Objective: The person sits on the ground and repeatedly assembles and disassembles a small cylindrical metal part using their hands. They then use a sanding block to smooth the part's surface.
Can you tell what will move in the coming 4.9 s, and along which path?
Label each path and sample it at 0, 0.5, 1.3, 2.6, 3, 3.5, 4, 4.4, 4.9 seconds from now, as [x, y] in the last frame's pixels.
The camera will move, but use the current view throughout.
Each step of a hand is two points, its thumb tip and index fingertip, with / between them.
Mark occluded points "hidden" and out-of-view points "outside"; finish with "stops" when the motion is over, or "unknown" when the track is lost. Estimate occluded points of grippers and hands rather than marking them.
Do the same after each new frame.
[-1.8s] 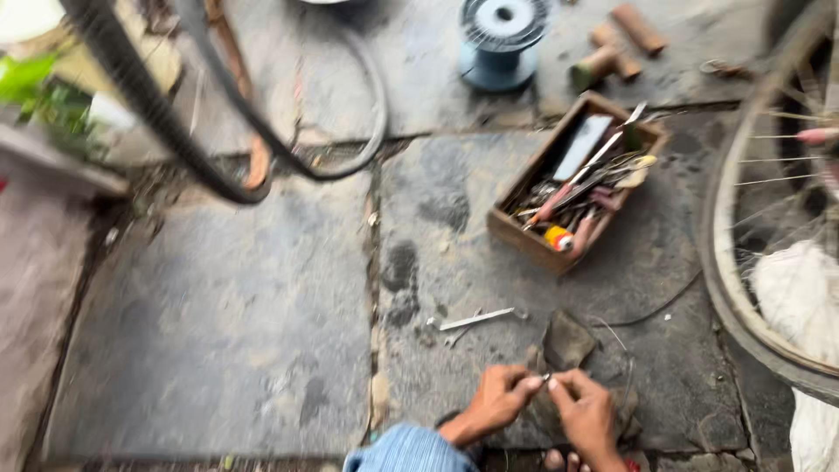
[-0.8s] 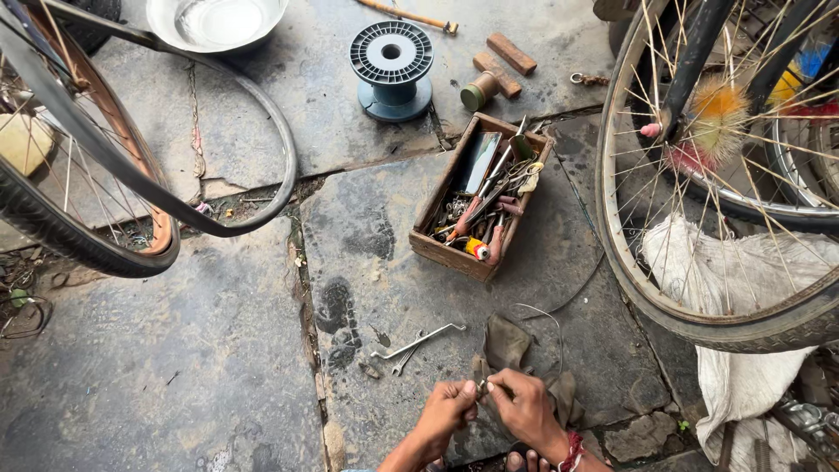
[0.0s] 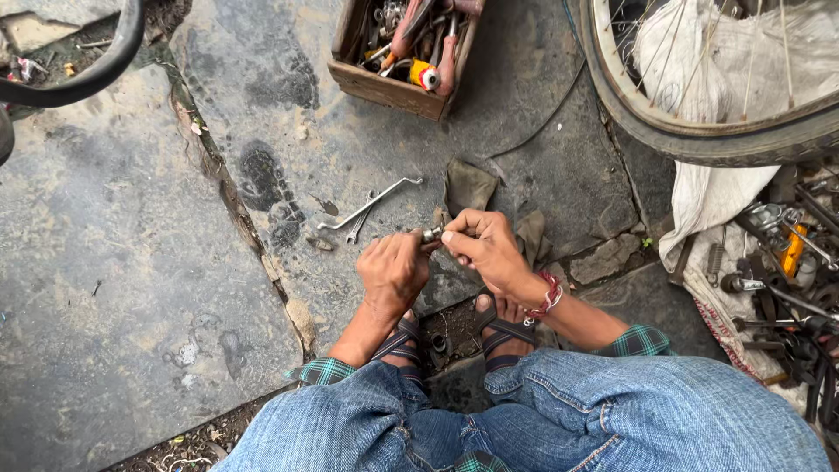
small metal spark plug: [430, 235] [434, 251] [439, 237] [432, 224] [403, 207] [440, 230] [432, 225] [429, 223] [434, 218]
thin bent metal wire: [506, 186] [523, 183] [530, 178] [520, 181] [514, 193] [520, 187] [541, 202] [532, 152] [539, 152]
left hand: [424, 234]/[420, 232] [427, 231]/[443, 262] [438, 236]/[444, 255] [435, 232]/[423, 225] [419, 214]/[403, 212] [445, 242]/[442, 228] [436, 233]/[431, 225] stops
right hand: [447, 236]/[448, 243] [449, 241]/[449, 236] [456, 231]/[456, 227] [451, 227]/[450, 225] [460, 227]/[460, 228] [460, 236]/[459, 230] [464, 231]/[455, 221] stops

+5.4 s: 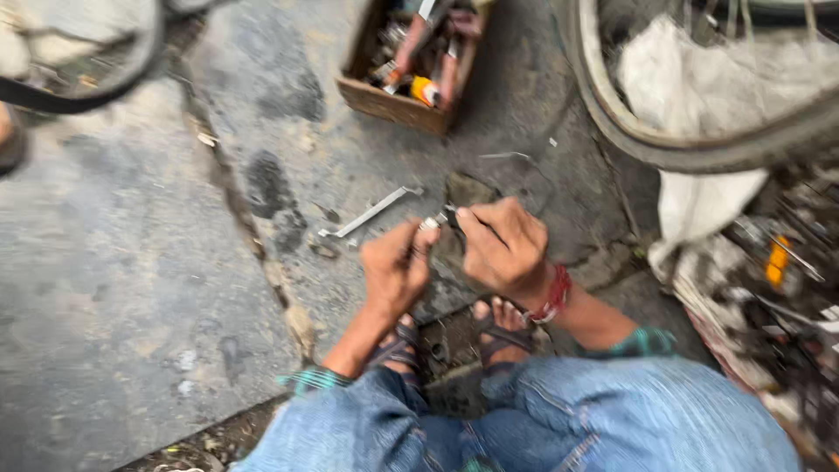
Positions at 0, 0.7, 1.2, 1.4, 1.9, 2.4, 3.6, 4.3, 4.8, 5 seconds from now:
thin bent metal wire: [544, 177] [537, 157] [523, 185] [540, 153] [530, 159] [522, 163] [542, 151] [544, 187] [544, 195] [567, 177]
right hand: [476, 234]/[465, 214] [481, 222]/[474, 209] [462, 248]/[448, 232] [477, 230]/[476, 210] [470, 233]/[466, 214] [455, 231]/[451, 216] [478, 224]/[469, 207] [464, 242]/[459, 222] [463, 240]/[454, 218] [469, 233]/[462, 208]

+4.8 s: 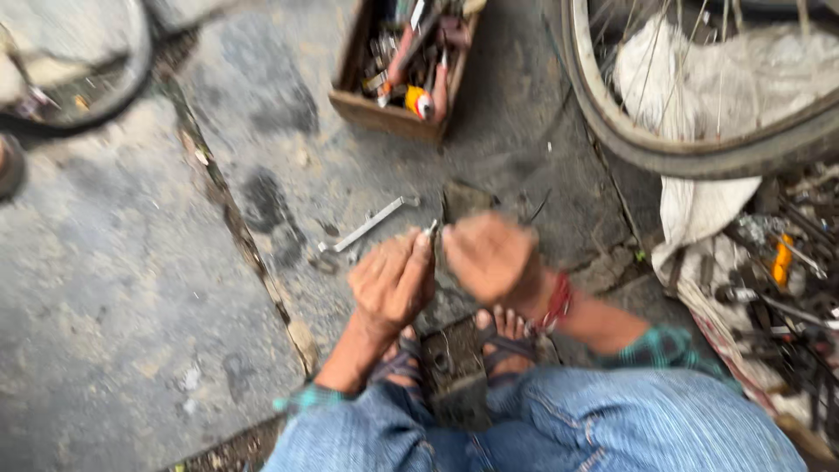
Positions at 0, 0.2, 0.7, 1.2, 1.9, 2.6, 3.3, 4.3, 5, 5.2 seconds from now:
small metal spark plug: [430, 231] [435, 231] [360, 260] [351, 293] [346, 297] [356, 263] [460, 295] [450, 232] [465, 242] [463, 242]
thin bent metal wire: [543, 206] [566, 188] [536, 163] [556, 194] [547, 194] [542, 197] [551, 202] [546, 200] [564, 195] [562, 196]
left hand: [421, 243]/[421, 233] [425, 245]/[425, 234] [369, 258]/[360, 253] [355, 286]/[347, 285] [349, 285]/[340, 295] [362, 275]/[361, 262] [466, 316]/[487, 289] [450, 249]/[455, 230] [459, 258]/[463, 239] [460, 259]/[461, 240]
right hand: [462, 252]/[452, 232] [468, 246]/[460, 222] [504, 236]/[496, 230] [486, 251]/[480, 246] [473, 254]/[471, 252] [471, 259]/[471, 260] [483, 257]/[485, 252] [500, 242]/[498, 237] [495, 240]/[493, 233] [494, 243]/[492, 236]

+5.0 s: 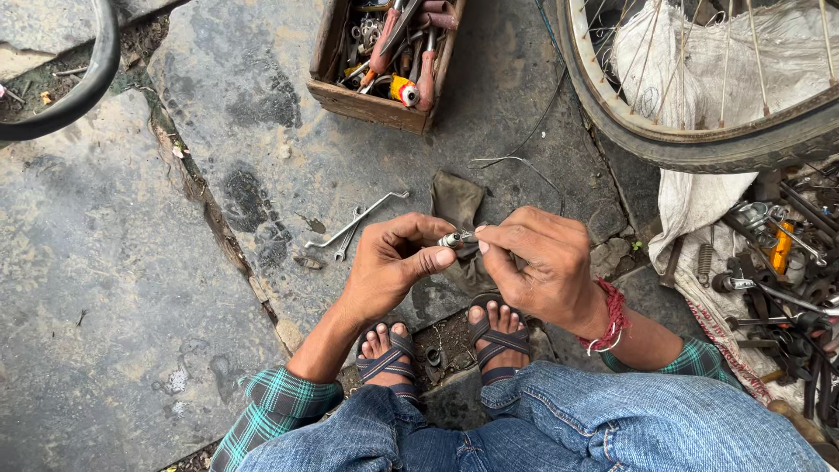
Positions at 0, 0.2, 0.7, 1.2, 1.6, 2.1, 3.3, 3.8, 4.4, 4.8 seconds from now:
small metal spark plug: [455, 240] [452, 239] [442, 237] [448, 245] [391, 199] [437, 235] [435, 248] [447, 264] [448, 269] [450, 274]
thin bent metal wire: [556, 191] [554, 192] [516, 185] [529, 192] [497, 183] [512, 194] [503, 194] [527, 194] stops
left hand: [449, 256]/[453, 236] [450, 257]/[451, 238] [451, 253]/[443, 229] [442, 246]/[456, 247] [407, 209]/[389, 201] [426, 235]/[436, 232] [420, 239]/[444, 247] [437, 254]/[445, 262] [432, 248]/[442, 278] [438, 245]/[451, 287]
right hand: [485, 239]/[482, 232] [484, 242]/[481, 234] [477, 239]/[472, 231] [473, 235]/[474, 229] [479, 236]/[473, 234] [469, 245]/[469, 239] [497, 244]/[490, 248] [470, 259]/[473, 253] [466, 266]/[474, 256] [464, 282]/[475, 267]

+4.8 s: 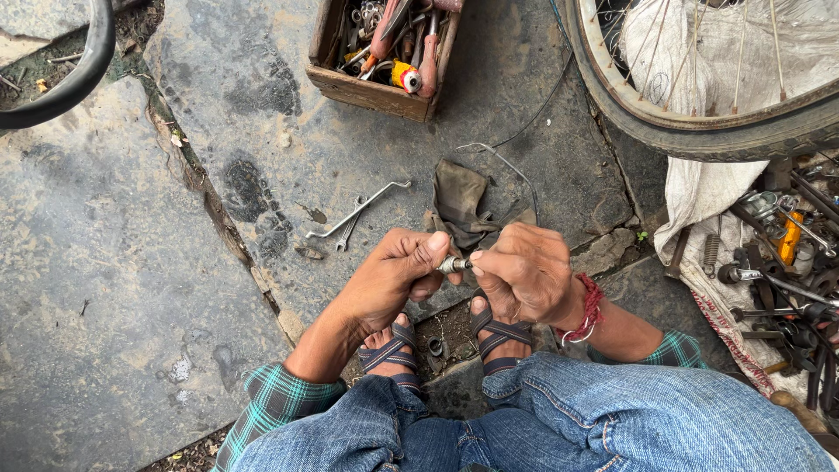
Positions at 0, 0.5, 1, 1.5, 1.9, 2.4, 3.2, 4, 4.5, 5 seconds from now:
small metal spark plug: [452, 265] [441, 269] [437, 252] [446, 249] [447, 253] [443, 261] [444, 285] [448, 301] [441, 251] [444, 300]
thin bent metal wire: [530, 186] [553, 179] [543, 184] [530, 186] [514, 185] [525, 187] [545, 188] [540, 192] [500, 175] [526, 193]
left hand: [440, 236]/[453, 278] [440, 239]/[422, 278] [433, 228]/[417, 258] [440, 235]/[430, 251] [438, 231]/[440, 259] [436, 231]/[438, 271] [445, 250]/[440, 291] [458, 266]/[445, 302] [430, 230]/[421, 256] [455, 268]/[448, 303]
right hand: [467, 273]/[478, 258] [464, 300]/[464, 262] [469, 265]/[458, 249] [470, 244]/[469, 238] [471, 247]/[469, 244] [470, 264]/[464, 250] [472, 293]/[465, 281] [483, 315]/[471, 294] [466, 250]/[459, 242] [487, 349]/[464, 306]

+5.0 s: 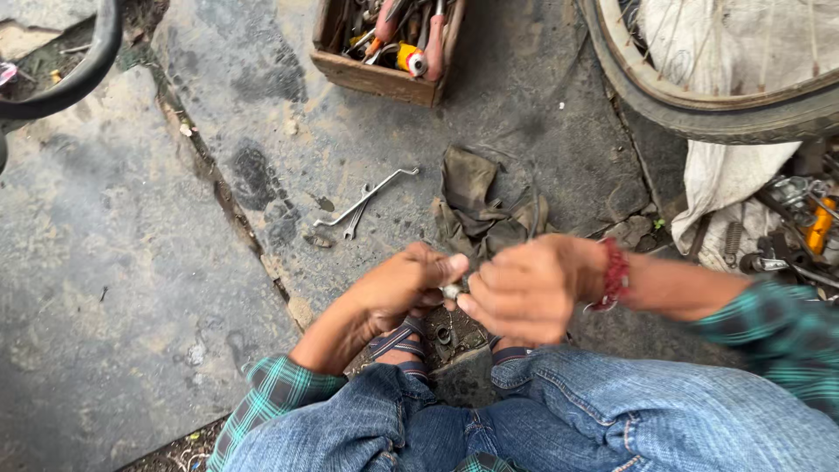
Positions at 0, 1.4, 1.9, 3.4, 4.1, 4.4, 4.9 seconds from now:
small metal spark plug: [451, 290] [447, 282] [427, 236] [353, 276] [347, 280] [345, 283] [416, 246]
thin bent metal wire: [535, 181] [515, 220] [534, 180] [549, 175] [547, 172] [539, 173] [523, 181]
left hand: [463, 257]/[455, 293] [456, 253]/[453, 279] [414, 221]/[426, 231] [352, 276]/[351, 268] [346, 283]/[345, 283] [350, 277]/[342, 275] [413, 253]/[420, 242]
right hand: [492, 340]/[470, 296] [490, 307]/[497, 288] [462, 233]/[455, 224] [463, 248]/[460, 241] [461, 249]/[461, 244] [454, 252]/[452, 244] [461, 249]/[458, 242]

